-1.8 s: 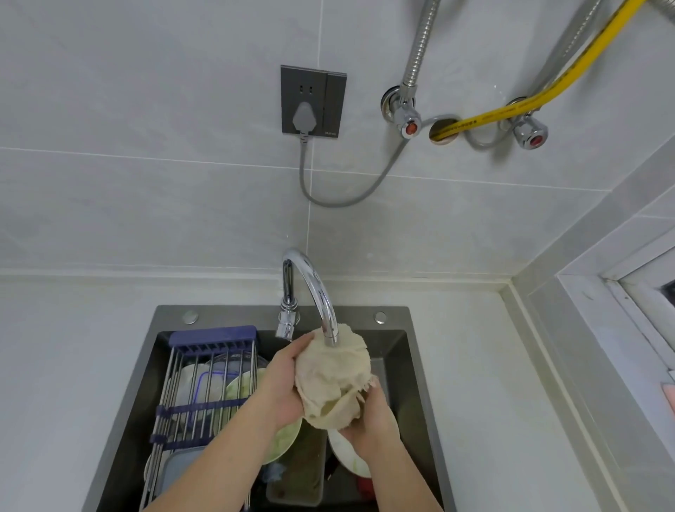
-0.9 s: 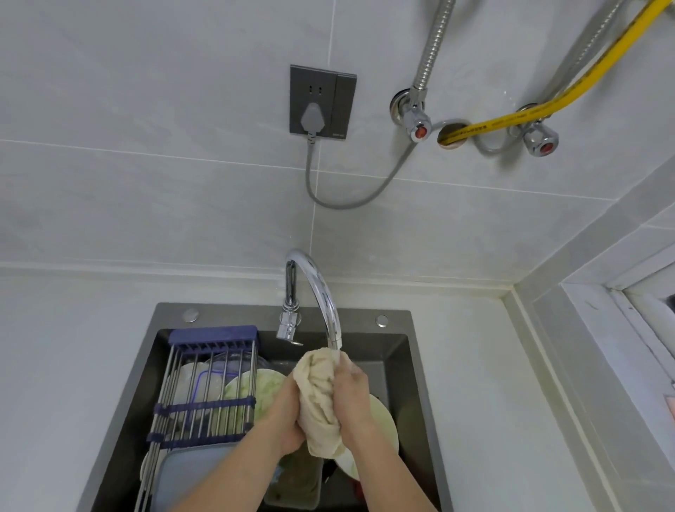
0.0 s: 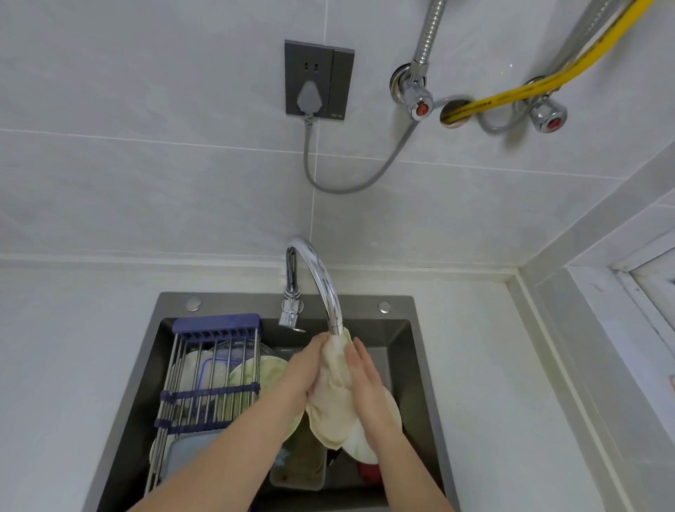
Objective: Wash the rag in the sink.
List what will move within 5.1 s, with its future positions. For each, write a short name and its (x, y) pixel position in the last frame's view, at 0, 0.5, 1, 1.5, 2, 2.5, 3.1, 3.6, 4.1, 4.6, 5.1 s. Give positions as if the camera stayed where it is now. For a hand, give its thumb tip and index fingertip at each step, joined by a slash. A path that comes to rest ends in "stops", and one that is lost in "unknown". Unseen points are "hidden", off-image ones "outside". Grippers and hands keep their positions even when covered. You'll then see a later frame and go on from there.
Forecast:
cream rag with red label: (332, 393) (329, 393) (324, 387) (323, 375) (333, 379) (335, 369) (333, 380) (329, 389) (328, 368) (332, 363) (342, 363)
left hand: (330, 332)/(337, 351) (333, 336)/(336, 344) (325, 342)/(331, 357) (328, 345)/(322, 353) (317, 357)/(333, 352) (306, 348)/(323, 359) (324, 341)/(333, 332) (320, 327)/(331, 342) (291, 333)/(304, 346) (310, 332)/(338, 345) (339, 335)/(327, 314)
right hand: (349, 345)/(350, 338) (344, 342)/(338, 345) (332, 350)/(344, 378) (330, 390)/(338, 376) (356, 358)/(343, 368) (375, 339)/(353, 343) (349, 342)/(348, 337) (349, 331)/(340, 350) (370, 327)/(355, 345) (365, 345)/(341, 347) (370, 349)/(386, 341)

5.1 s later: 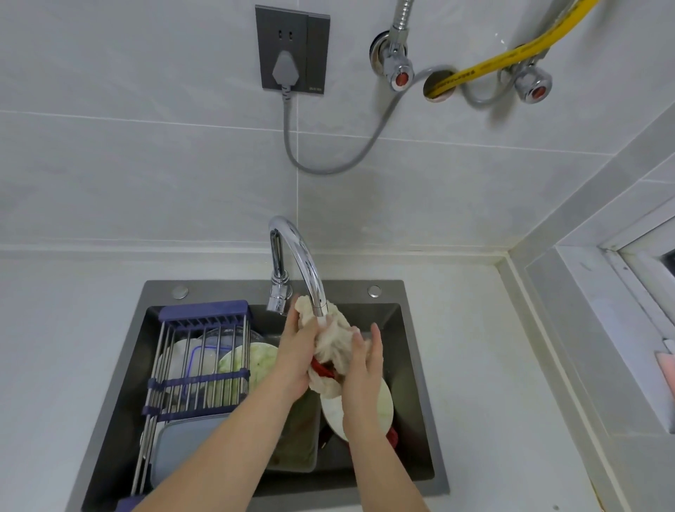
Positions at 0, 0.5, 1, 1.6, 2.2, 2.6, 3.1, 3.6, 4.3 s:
cream rag with red label: (329, 346) (316, 350) (317, 354) (321, 354) (310, 353) (323, 360) (329, 364) (331, 379) (364, 358)
left hand: (325, 318)/(313, 298) (323, 320)/(315, 311) (323, 304)/(327, 314) (313, 313)/(318, 320) (301, 312)/(308, 331) (290, 283)/(294, 309) (324, 362)/(337, 374) (342, 381)/(334, 370) (348, 376)/(358, 334)
right hand: (356, 331)/(374, 324) (329, 324)/(320, 336) (334, 325)/(322, 328) (334, 330)/(337, 326) (327, 325)/(326, 351) (344, 338)/(337, 358) (333, 357)/(337, 357) (366, 394)/(366, 333) (364, 386)/(365, 370)

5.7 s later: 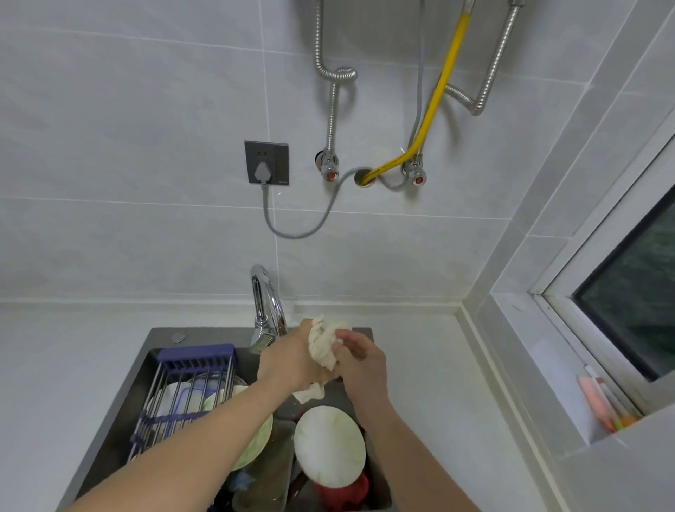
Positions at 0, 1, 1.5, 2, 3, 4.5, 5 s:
cream rag with red label: (324, 346) (326, 367) (328, 377) (328, 371) (315, 377) (319, 353) (315, 357)
left hand: (340, 372)/(316, 333) (316, 384)/(318, 353) (317, 375)/(329, 364) (317, 380)/(317, 363) (332, 362)/(329, 373) (330, 356)/(330, 348) (332, 353)/(337, 359)
right hand: (336, 348)/(335, 335) (335, 362)/(321, 325) (320, 394)/(329, 396) (325, 402)/(348, 377) (335, 372)/(332, 375) (306, 387)/(310, 386) (319, 406)/(328, 355)

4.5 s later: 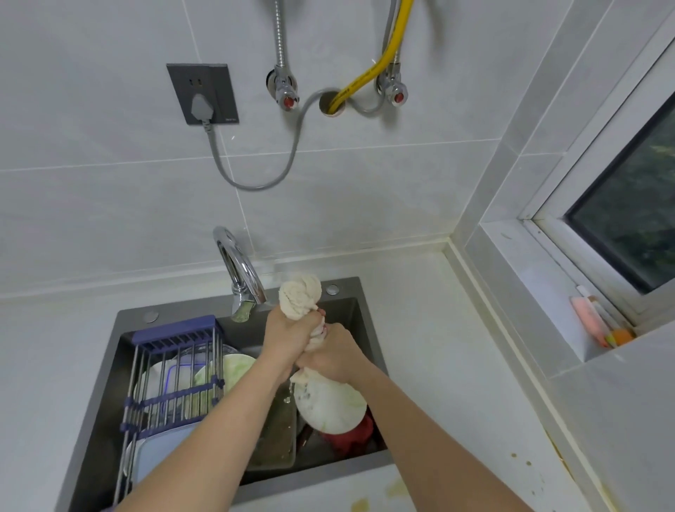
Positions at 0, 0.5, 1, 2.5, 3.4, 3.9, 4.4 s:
cream rag with red label: (306, 317) (302, 321) (294, 309) (309, 326) (322, 337) (335, 346) (426, 365)
left hand: (319, 318)/(318, 310) (320, 314)/(327, 319) (307, 301)/(303, 306) (311, 305)/(325, 310) (329, 325)/(333, 321) (330, 312)/(316, 319) (390, 332)/(410, 346)
right hand: (297, 353)/(302, 352) (314, 370)/(316, 318) (304, 332)/(316, 307) (315, 352)/(312, 298) (315, 377)/(315, 372) (337, 371)/(367, 333) (463, 391)/(482, 377)

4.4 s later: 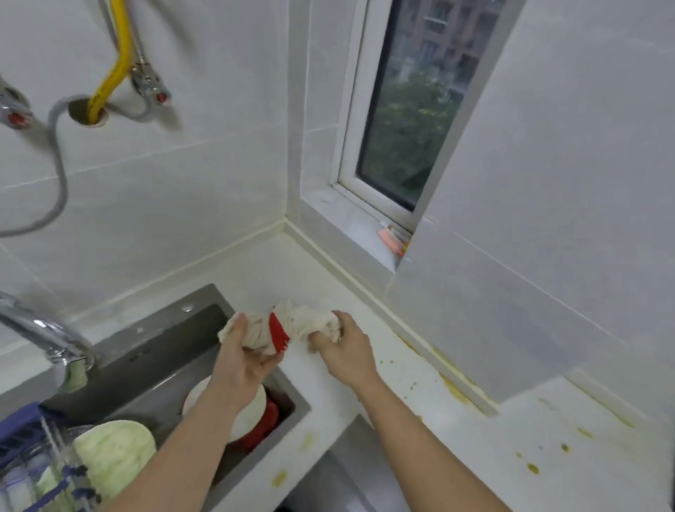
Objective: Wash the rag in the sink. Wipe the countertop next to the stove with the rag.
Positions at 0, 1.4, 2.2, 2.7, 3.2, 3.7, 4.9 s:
cream rag with red label: (283, 327) outside (616, 469) (571, 452) (579, 459) (578, 445) (560, 432)
left hand: (241, 315)/(266, 319) (649, 463)/(643, 427) (618, 490)/(621, 481) (639, 489)/(614, 459) (648, 496)/(652, 476) (641, 461)/(647, 440) (600, 412)/(600, 410)
right hand: (314, 331)/(326, 315) outside (653, 477)/(662, 478) (658, 452)/(656, 433) outside outside outside

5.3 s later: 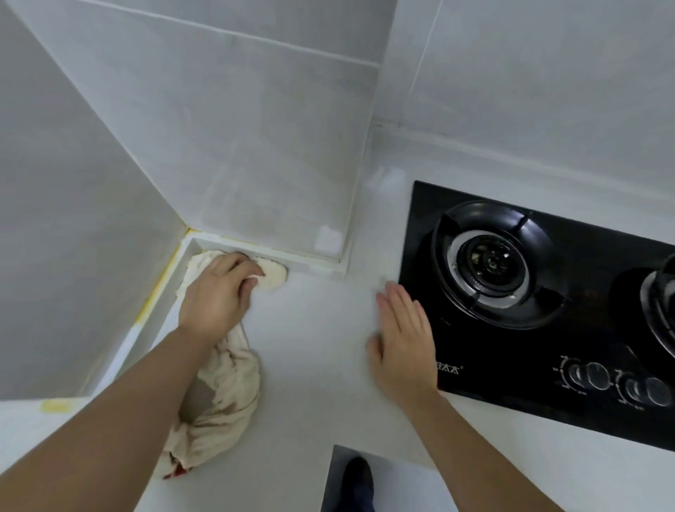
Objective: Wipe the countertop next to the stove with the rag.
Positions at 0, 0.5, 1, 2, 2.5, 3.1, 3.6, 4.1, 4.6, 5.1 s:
cream rag with red label: (224, 364) (218, 381) (214, 379) (202, 448) (227, 392) (221, 398) (222, 399) (229, 367) (245, 377) (266, 380)
left hand: (254, 279)/(261, 275) (239, 306)/(233, 272) (251, 308)/(245, 266) (220, 435)/(207, 378) (237, 295)/(211, 257) (199, 316)/(198, 266) (195, 318)/(195, 286) (226, 277)/(216, 241) (270, 295)/(288, 257) (295, 301)/(323, 266)
right hand: (381, 332)/(384, 295) (312, 341)/(324, 300) (313, 341)/(325, 301) (312, 342)/(324, 302) (312, 342)/(324, 301) (313, 344)/(324, 302) (313, 344)/(324, 303) (312, 343)/(318, 305) (312, 345)/(314, 313) (312, 346)/(319, 318)

